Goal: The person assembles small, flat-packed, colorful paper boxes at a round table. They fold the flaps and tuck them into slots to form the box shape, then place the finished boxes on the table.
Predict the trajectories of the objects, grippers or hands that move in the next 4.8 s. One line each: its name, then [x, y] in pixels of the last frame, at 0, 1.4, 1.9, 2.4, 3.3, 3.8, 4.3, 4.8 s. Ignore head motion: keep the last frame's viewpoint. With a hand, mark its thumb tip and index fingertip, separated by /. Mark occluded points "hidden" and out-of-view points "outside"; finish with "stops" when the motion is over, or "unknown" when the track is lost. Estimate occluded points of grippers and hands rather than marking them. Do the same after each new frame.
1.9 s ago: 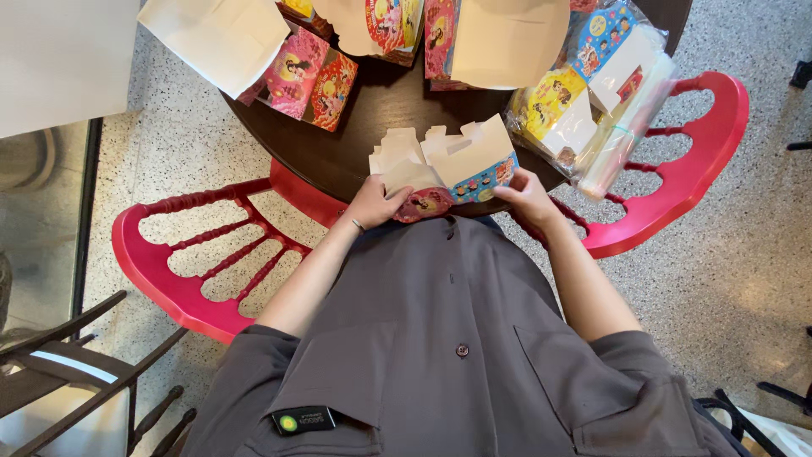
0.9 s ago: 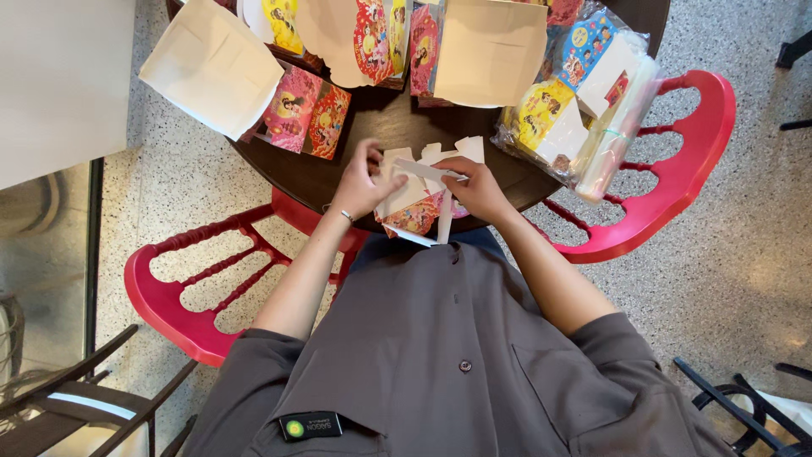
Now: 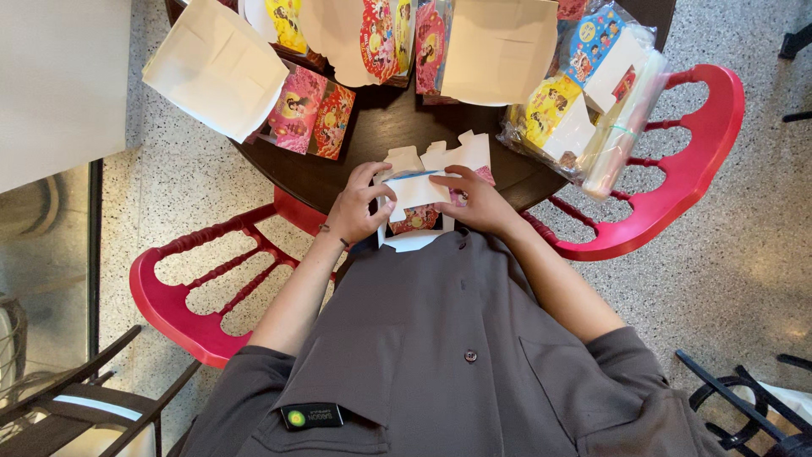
left hand: [395, 202]/[389, 199] [379, 239]/[385, 206] [383, 213]/[384, 201] [400, 205]/[364, 169] [398, 201]/[365, 169] [401, 201]/[367, 170] [403, 202]/[364, 169] [400, 193]/[360, 168]
right hand: [442, 208]/[433, 182] [438, 200]/[436, 180] [440, 196]/[422, 178] [416, 202]/[438, 188] [424, 194]/[439, 188] [427, 198]/[438, 183] [426, 198]/[431, 153] [424, 198]/[433, 151]

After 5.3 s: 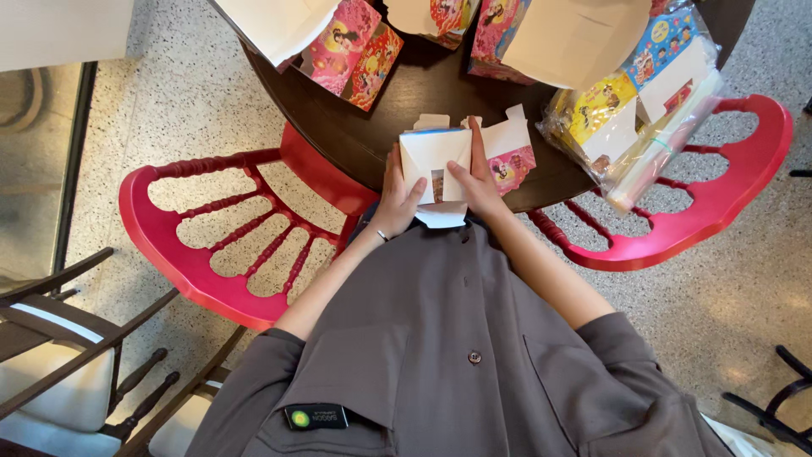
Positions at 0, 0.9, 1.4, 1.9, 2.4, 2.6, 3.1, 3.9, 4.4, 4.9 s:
colorful cartoon paper box: [435, 170] [445, 158] [446, 155] [448, 153] [443, 152] [445, 152] [438, 149] [433, 171] [420, 183] [441, 175]
left hand: [423, 178]/[395, 141] [431, 163]/[394, 123] [430, 187]/[428, 186] [432, 172]/[423, 188] [429, 167]/[418, 183] [433, 165]/[414, 159] [437, 170]/[401, 133] [426, 163]/[399, 137] [397, 161]/[393, 148] [411, 154]/[414, 145]
right hand: [448, 165]/[472, 116] [466, 158]/[491, 120] [462, 190]/[461, 183] [459, 167]/[462, 185] [450, 161]/[467, 178] [452, 157]/[478, 157] [452, 168]/[473, 137] [460, 153]/[478, 123] [446, 186]/[453, 150] [462, 155]/[463, 122]

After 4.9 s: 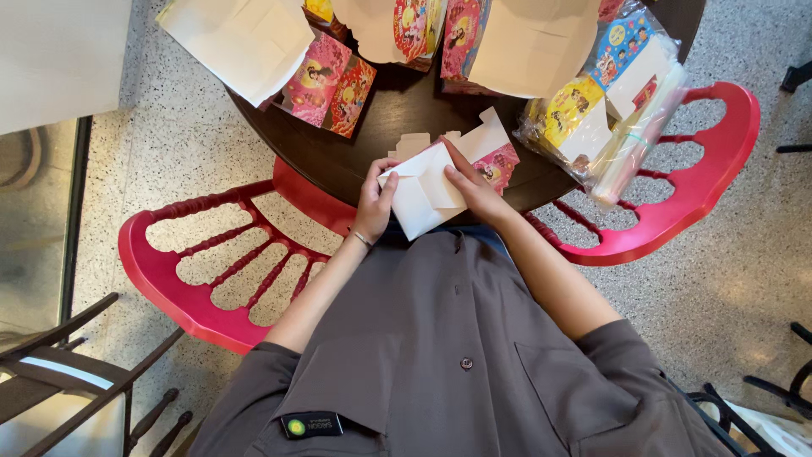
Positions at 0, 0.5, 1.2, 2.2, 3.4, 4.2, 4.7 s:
colorful cartoon paper box: [425, 190] [413, 202] [486, 120] hidden hidden hidden hidden
colorful cartoon paper box: [476, 155] [476, 155] [476, 155] [457, 185] [454, 172] [427, 162] [430, 161]
left hand: [394, 173]/[397, 165] [395, 183]/[386, 163] [399, 129]/[353, 67] [402, 192]/[399, 173] [392, 159]/[392, 151] [411, 177]/[392, 150] [415, 178]/[400, 146]
right hand: [443, 170]/[442, 139] [428, 194]/[440, 153] [522, 141]/[533, 61] outside [502, 170]/[509, 162] [454, 190]/[452, 157] [439, 196]/[440, 180]

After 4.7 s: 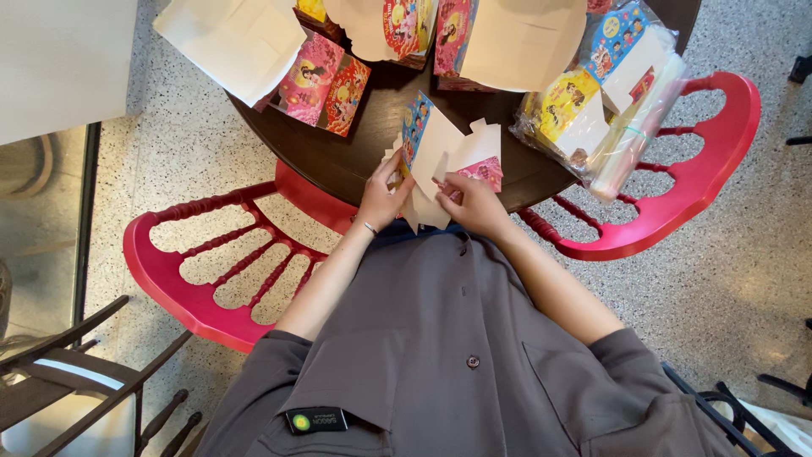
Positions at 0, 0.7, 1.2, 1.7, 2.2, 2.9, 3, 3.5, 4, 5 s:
colorful cartoon paper box: [429, 163] [435, 186] [444, 183] [444, 182] [445, 172] [434, 165] [432, 166] [437, 158] [432, 162] [429, 159]
left hand: [415, 179]/[399, 148] [413, 186]/[436, 154] [403, 183]/[418, 170] [423, 175]/[411, 173] [438, 150]/[436, 143] [426, 184]/[392, 149] [431, 183]/[396, 163] [419, 168]/[409, 166] [422, 167]/[395, 139] [414, 181]/[376, 143]
right hand: [438, 197]/[439, 181] [462, 172]/[458, 161] [476, 176]/[479, 165] [462, 172]/[469, 168] [455, 149]/[458, 137] [462, 195]/[471, 179] [464, 188]/[471, 178] [464, 175]/[466, 170] [455, 165]/[462, 139] [458, 162]/[465, 136]

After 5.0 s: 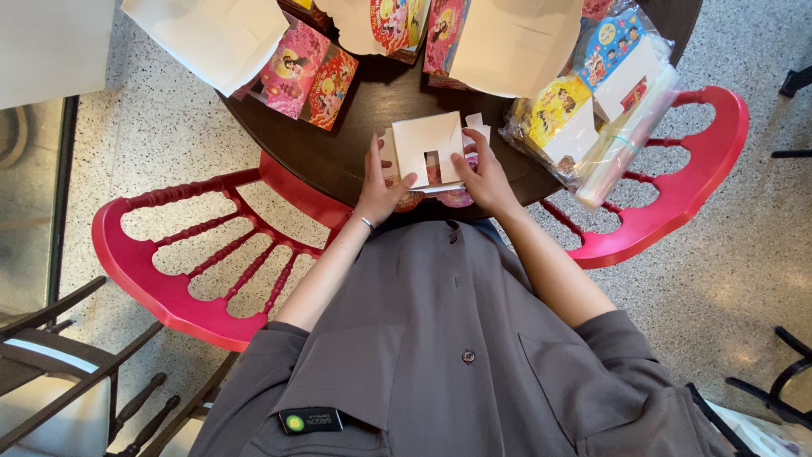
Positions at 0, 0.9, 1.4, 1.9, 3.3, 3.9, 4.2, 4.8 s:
colorful cartoon paper box: [428, 152] [427, 149] [425, 150] [429, 152] [442, 168] [427, 180] [424, 180] [421, 201]
left hand: [411, 174]/[374, 133] [418, 169]/[408, 181] [423, 168]/[386, 133] [432, 179]/[391, 137] [423, 139]/[420, 121] [405, 156]/[406, 145] [413, 164]/[402, 142] [406, 174]/[401, 165]
right hand: [457, 157]/[465, 130] [446, 163]/[453, 175] [440, 160]/[459, 173] [446, 169]/[465, 134] [473, 159]/[486, 132] [455, 168]/[470, 139] [444, 172]/[459, 134] [445, 167]/[440, 146]

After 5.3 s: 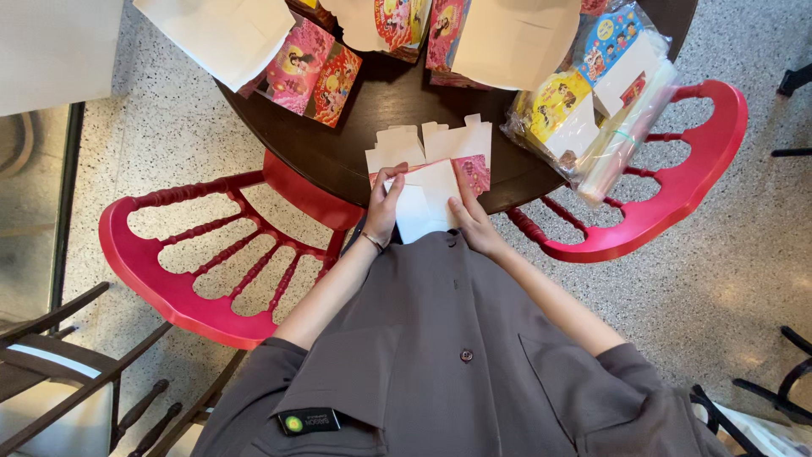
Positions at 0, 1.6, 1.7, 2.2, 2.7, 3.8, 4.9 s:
colorful cartoon paper box: [431, 152] [431, 152] [431, 152] [438, 163] [437, 166] [446, 182] [422, 140]
left hand: [400, 179]/[406, 177] [356, 154]/[362, 150] [392, 166]/[387, 144] [411, 210]/[412, 155] [406, 206]/[404, 156] [420, 196]/[410, 139] [413, 167]/[384, 122]

